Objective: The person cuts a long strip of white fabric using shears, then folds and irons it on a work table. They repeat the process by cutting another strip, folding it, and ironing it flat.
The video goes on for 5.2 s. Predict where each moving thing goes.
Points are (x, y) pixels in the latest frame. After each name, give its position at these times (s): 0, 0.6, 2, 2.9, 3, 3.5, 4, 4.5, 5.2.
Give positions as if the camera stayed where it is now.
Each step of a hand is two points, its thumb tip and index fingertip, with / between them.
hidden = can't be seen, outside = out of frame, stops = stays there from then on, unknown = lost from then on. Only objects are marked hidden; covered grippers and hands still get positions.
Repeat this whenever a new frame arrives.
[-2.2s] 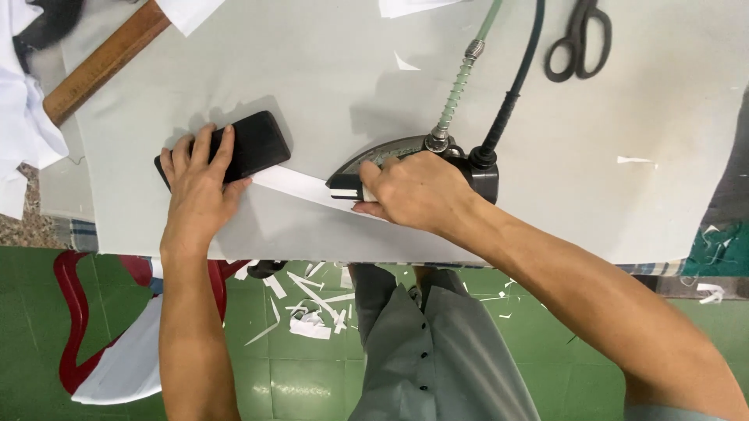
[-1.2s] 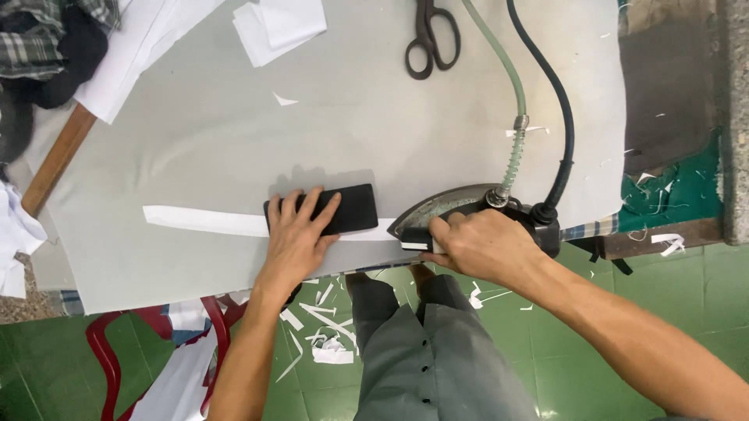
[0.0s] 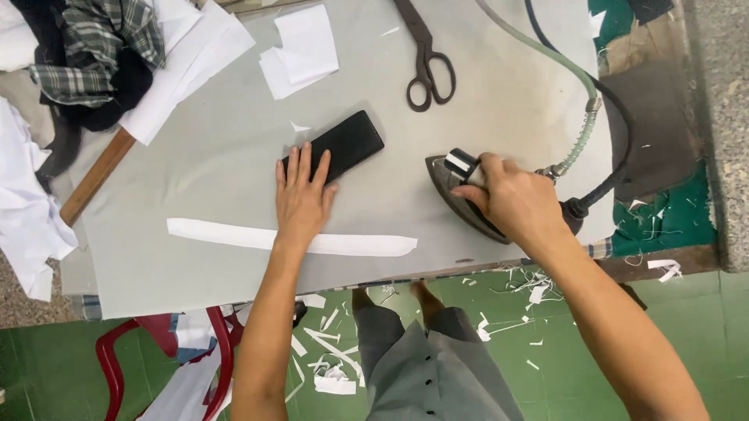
steam iron: (491, 196) (486, 192) (377, 205) (372, 210) (370, 210) (354, 208) (340, 214) (324, 218) (446, 239)
black rectangular pressing block: (332, 150) (290, 149) (290, 149) (290, 146) (302, 143) (240, 198) (212, 219) (215, 217) (333, 224)
left hand: (336, 184)/(328, 151) (409, 267)/(401, 246) (364, 260)/(353, 240) (301, 181)/(271, 155) (312, 171)/(283, 133) (253, 220)/(228, 193) (227, 237)/(194, 218) (230, 237)/(198, 217) (331, 253)/(335, 208)
right hand: (462, 193)/(488, 162) (504, 229)/(501, 187) (350, 215)/(348, 185) (346, 231)/(352, 202) (342, 232)/(357, 201) (333, 231)/(335, 203) (324, 234)/(329, 208) (308, 237)/(315, 214) (419, 252)/(419, 221)

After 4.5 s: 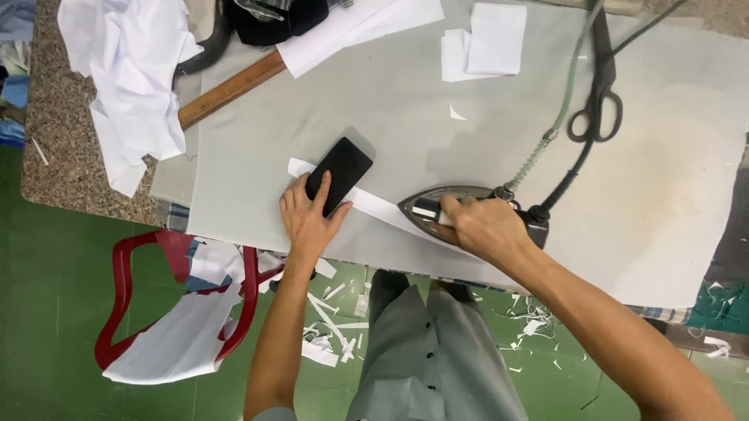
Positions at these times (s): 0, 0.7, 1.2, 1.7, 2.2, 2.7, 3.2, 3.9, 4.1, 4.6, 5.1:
steam iron: (472, 218) (586, 275) (651, 284) (637, 251) (569, 242) (569, 242) (569, 242) (649, 207) (657, 207) hidden hidden
black rectangular pressing block: (336, 175) (437, 219) (494, 196) (501, 140) stops
long white fabric strip: (377, 207) (377, 207) (377, 207) (404, 216) (341, 251) (165, 294) (172, 254) (172, 254) (172, 254) (172, 254) hidden
small folded white fabric pieces: (483, 43) (483, 43) (483, 43) (483, 43) (483, 43) (483, 43) (483, 43) (483, 42) (473, 66) (193, 279) (120, 261)
left hand: (349, 200)/(329, 172) (432, 246)/(454, 206) (490, 225)/(509, 191) (433, 229)/(373, 205) (318, 264)/(311, 255) (130, 341)/(144, 337) (170, 241)/(166, 234) (471, 80)/(471, 58) (446, 90)/(449, 83) (196, 291)/(192, 284) (157, 260)/(142, 259)
right hand: (440, 228)/(453, 209) (549, 277)/(551, 248) (627, 289)/(633, 260) (610, 231)/(641, 207) (341, 291)/(317, 236) (173, 286)/(166, 260) (377, 238)/(372, 223) (641, 178)/(678, 157) (518, 168)/(542, 136) (229, 274)/(216, 245) (229, 249)/(221, 226)

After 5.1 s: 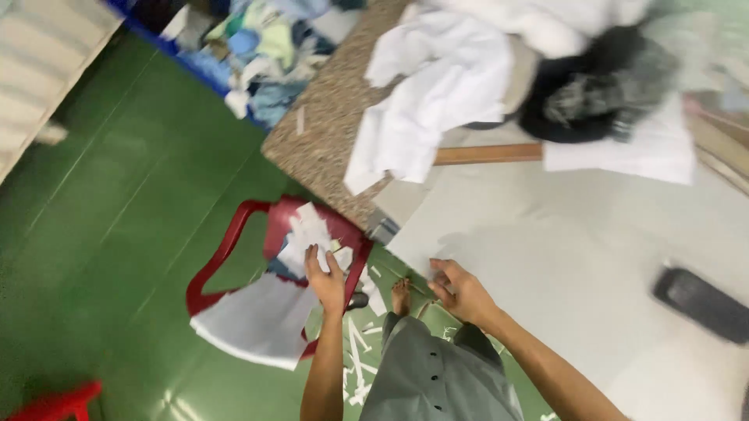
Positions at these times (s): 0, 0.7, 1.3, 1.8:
black rectangular pressing block: (705, 304) (705, 304) (705, 304) (740, 246)
left hand: (332, 254)/(319, 246) outside outside (686, 271)/(720, 252)
right hand: (432, 286)/(433, 263) outside outside outside

